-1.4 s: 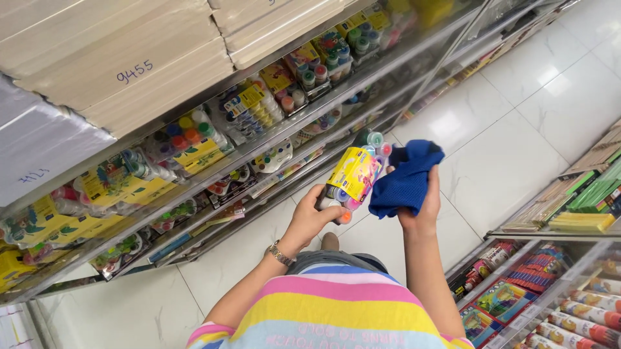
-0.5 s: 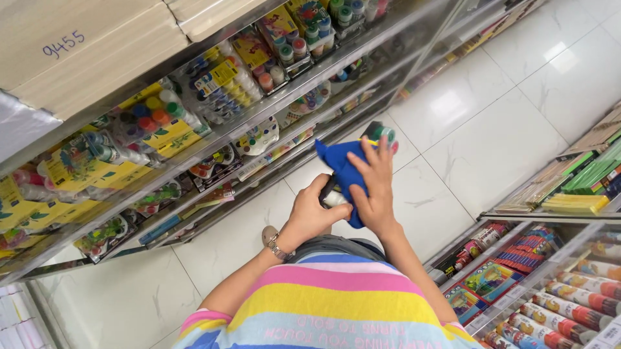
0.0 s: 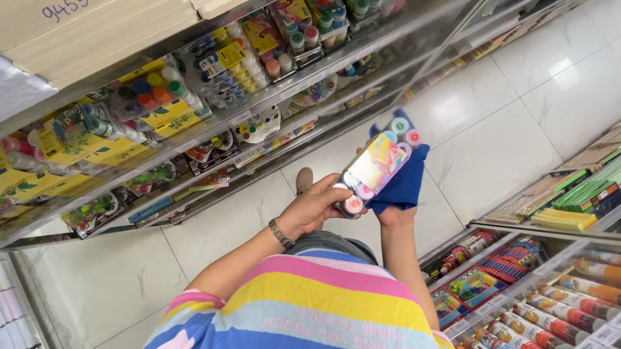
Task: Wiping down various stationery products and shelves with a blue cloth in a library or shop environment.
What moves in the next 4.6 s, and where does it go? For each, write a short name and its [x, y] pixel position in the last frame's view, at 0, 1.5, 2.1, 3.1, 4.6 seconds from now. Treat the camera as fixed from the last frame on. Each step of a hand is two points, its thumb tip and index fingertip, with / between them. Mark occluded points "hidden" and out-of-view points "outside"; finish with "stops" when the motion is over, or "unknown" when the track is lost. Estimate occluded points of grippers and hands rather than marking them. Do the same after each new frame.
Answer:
blue cloth: [403, 182] [403, 173] [403, 166] [398, 147] [453, 89]
paint pot set with yellow-pink label and orange cap: [378, 165] [271, 43] [264, 43] [268, 38] [268, 38]
paint pot set with yellow-pink label and red cap: [296, 24] [296, 24] [296, 24] [299, 28] [402, 125]
left hand: [348, 192]/[356, 185] [275, 62]/[274, 60] [258, 52]/[265, 58] [299, 30]/[310, 36] [386, 168]/[380, 129]
right hand: [421, 149]/[383, 137] [415, 166]/[408, 161] [416, 157]/[407, 154] [411, 135]/[399, 135] [439, 102]/[480, 74]

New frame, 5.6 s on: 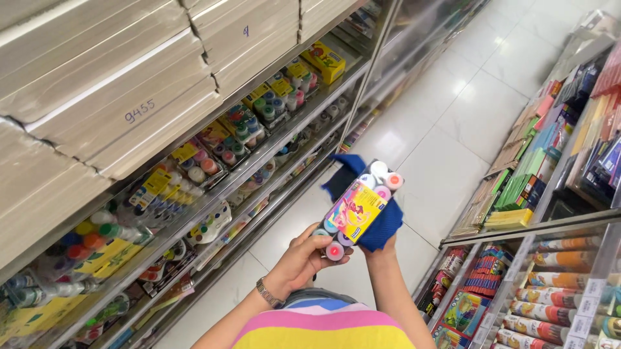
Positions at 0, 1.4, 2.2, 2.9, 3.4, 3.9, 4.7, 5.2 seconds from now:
blue cloth: [378, 215] [337, 187] [333, 181] [339, 180] [339, 155] [332, 123] [350, 137] [333, 157]
paint pot set with yellow-pink label and red cap: [361, 208] [226, 147] stops
paint pot set with yellow parrot label: [243, 126] [243, 126] [243, 126] [252, 122] [278, 124] [313, 121] [319, 138] [252, 124]
left hand: [327, 236]/[337, 222] [232, 159]/[239, 157] [248, 137]/[254, 140] [251, 143]/[258, 142] [293, 168]/[281, 160] [328, 170]/[309, 148] [321, 184]/[317, 167] [268, 147]/[265, 144]
right hand: [384, 193]/[371, 180] [343, 171]/[335, 173] [337, 166]/[329, 171] [345, 165]/[336, 172] [352, 140]/[333, 142] [322, 122]/[330, 102] [351, 115]/[346, 116] [338, 130]/[324, 136]

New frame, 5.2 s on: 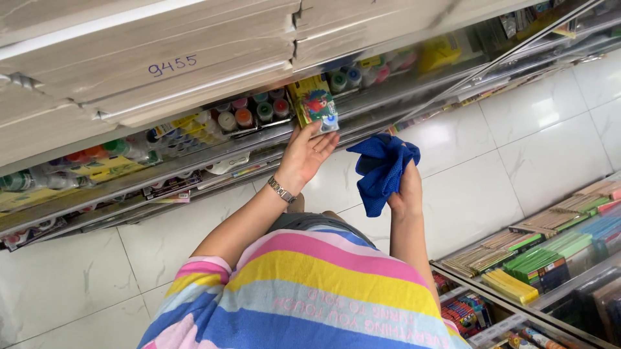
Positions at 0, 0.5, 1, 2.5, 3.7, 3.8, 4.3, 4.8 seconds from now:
blue cloth: [382, 171] [385, 180] [400, 188] [461, 147] [443, 164] [440, 166] [432, 175] [429, 181]
paint pot set with yellow parrot label: [314, 105] [310, 90] stops
paint pot set with green and blue caps: [343, 78] [343, 78] [342, 76] [480, 147] [387, 95] [372, 88] [344, 74] [345, 75]
left hand: [319, 126]/[317, 117] [296, 92]/[301, 92] [334, 78]/[341, 82] [432, 195]/[421, 165] [365, 128]/[363, 117] [352, 113]/[349, 104] [327, 84]/[328, 80] [370, 68]/[361, 71]
right hand: [404, 146]/[385, 141] [409, 158]/[392, 154] [424, 168]/[408, 163] [441, 150]/[493, 122] [458, 155]/[441, 148] [455, 157]/[437, 152] [445, 166]/[430, 161] [441, 170]/[427, 167]

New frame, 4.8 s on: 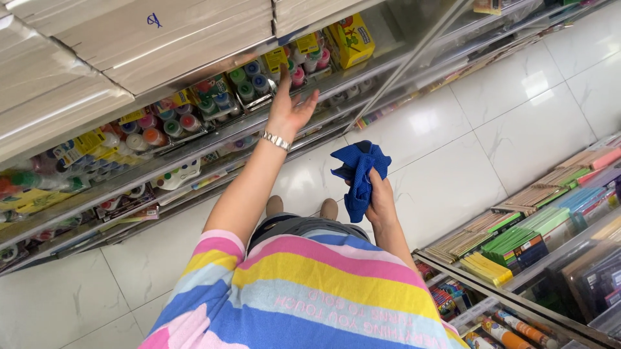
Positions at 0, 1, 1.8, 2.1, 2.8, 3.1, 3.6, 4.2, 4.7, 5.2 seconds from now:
blue cloth: [361, 176] [360, 156] [403, 146] [415, 151] [394, 173] [392, 176] [392, 189] [398, 185] [410, 160] [436, 167]
small clear paint pack with yellow label: [280, 64] [372, 129] [375, 143] [318, 109] [283, 71] stops
small clear paint pack with yellow label: [310, 51] [310, 51] [310, 51] [310, 51] [310, 51] [310, 51] [306, 52] [337, 79] [406, 174] [416, 164]
left hand: [287, 70]/[288, 73] [337, 163]/[343, 147] [363, 170]/[367, 168] [320, 130]/[328, 131] [286, 78]/[286, 77] [306, 63]/[322, 82] [302, 56]/[307, 59] [326, 103]/[329, 95] [383, 190]/[376, 185] [385, 186]/[388, 186]
right hand: [370, 165]/[359, 162] [345, 154]/[387, 128] [403, 138]/[398, 128] [429, 141]/[423, 134] [400, 160]/[393, 155] [397, 164]/[391, 159] [401, 176]/[396, 171] [423, 175]/[401, 167] [408, 148]/[431, 131] [427, 165]/[422, 147]

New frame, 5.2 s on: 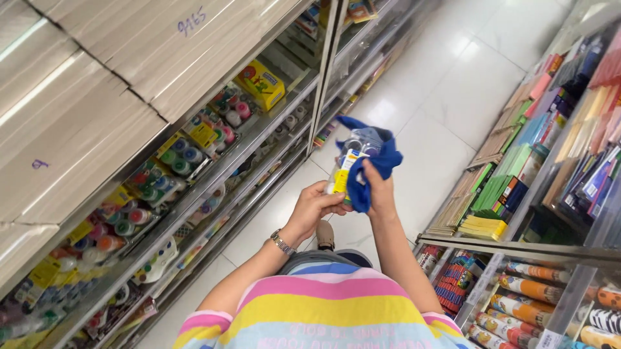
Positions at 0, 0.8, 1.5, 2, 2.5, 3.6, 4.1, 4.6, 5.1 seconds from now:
blue cloth: [375, 160] [383, 171] [382, 183] [388, 186] [377, 184] [423, 119] [350, 167] [400, 185] [411, 202]
small clear paint pack with yellow label: [349, 167] [249, 107] [229, 106] stops
long yellow paint box: [260, 83] [260, 83] [260, 83] [261, 78] [268, 94] [368, 157] [355, 165] [313, 126] [268, 87]
left hand: [340, 194]/[344, 193] [261, 125]/[267, 121] [258, 96]/[270, 107] [247, 81]/[261, 77] [261, 108]/[279, 105] [344, 199]/[331, 170] [336, 202]/[324, 185] [308, 165]/[313, 156] [266, 109]/[277, 112]
right hand: [365, 162]/[357, 147] [389, 163]/[388, 156] [385, 173]/[384, 167] [390, 178]/[388, 173] [378, 172]/[375, 167] [393, 122]/[406, 112] [331, 178]/[331, 165] [427, 168]/[411, 164] [437, 186]/[420, 181]

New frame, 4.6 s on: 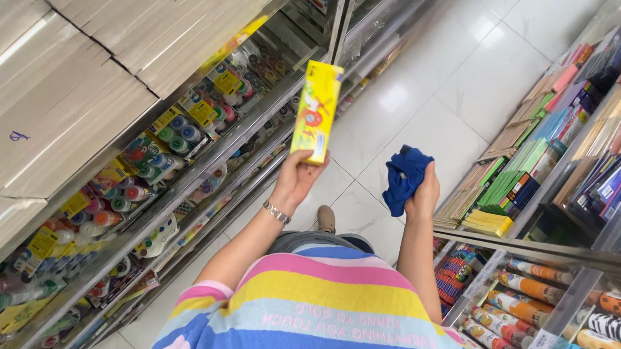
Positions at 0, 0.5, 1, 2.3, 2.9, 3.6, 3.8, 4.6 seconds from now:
blue cloth: [406, 178] [415, 196] [433, 204] outside outside outside outside outside
long yellow paint box: [316, 111] [272, 68] [256, 62] hidden hidden hidden hidden hidden
left hand: [311, 152]/[317, 142] [272, 90]/[284, 94] [247, 75]/[287, 88] [365, 245]/[367, 246] outside outside outside outside
right hand: [434, 163]/[419, 157] [443, 181]/[427, 175] [464, 192]/[447, 185] outside outside outside outside outside

